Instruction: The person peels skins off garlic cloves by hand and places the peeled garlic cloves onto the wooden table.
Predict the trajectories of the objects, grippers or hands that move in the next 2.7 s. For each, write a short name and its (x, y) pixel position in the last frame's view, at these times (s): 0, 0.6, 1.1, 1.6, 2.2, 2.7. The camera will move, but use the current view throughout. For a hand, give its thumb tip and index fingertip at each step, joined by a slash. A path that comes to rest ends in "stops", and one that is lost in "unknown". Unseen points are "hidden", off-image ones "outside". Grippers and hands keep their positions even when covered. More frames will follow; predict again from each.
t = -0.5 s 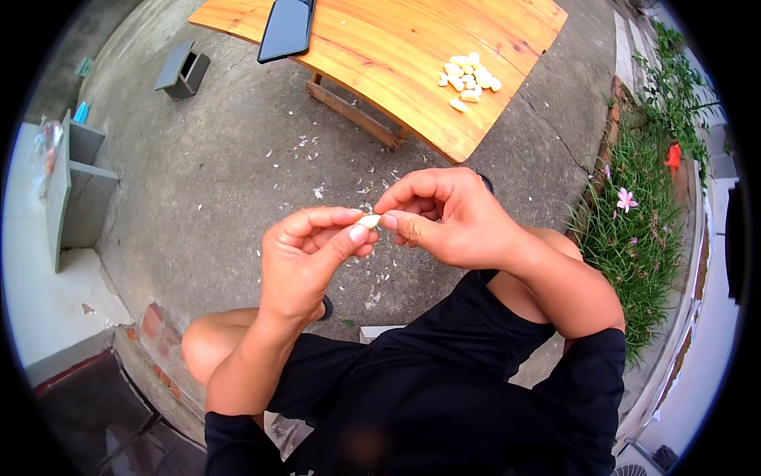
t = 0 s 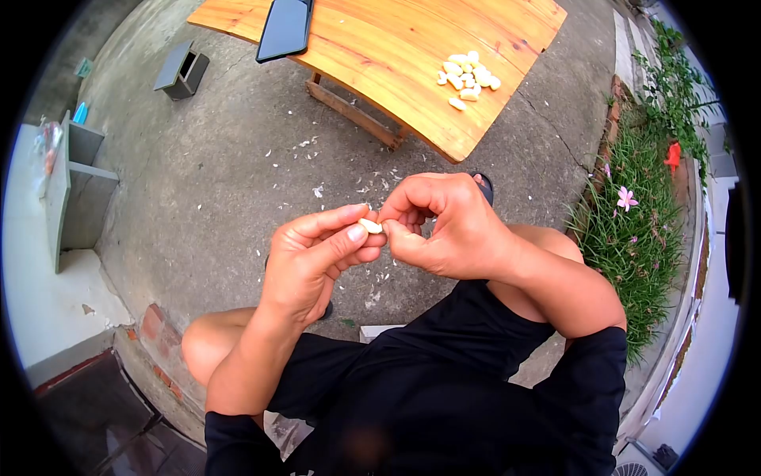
single garlic clove: (371, 226) (365, 227) (392, 192) (410, 168) hidden hidden
left hand: (356, 231)/(364, 209) (353, 227)/(365, 198) (355, 199)/(369, 189) (390, 132)/(436, 140) (400, 132)/(430, 123) (309, 163)/(340, 167)
right hand: (390, 229)/(392, 224) (403, 203)/(406, 198) (403, 218)/(381, 201) (434, 93)/(445, 56) (396, 173)/(393, 154) (310, 246)/(299, 240)

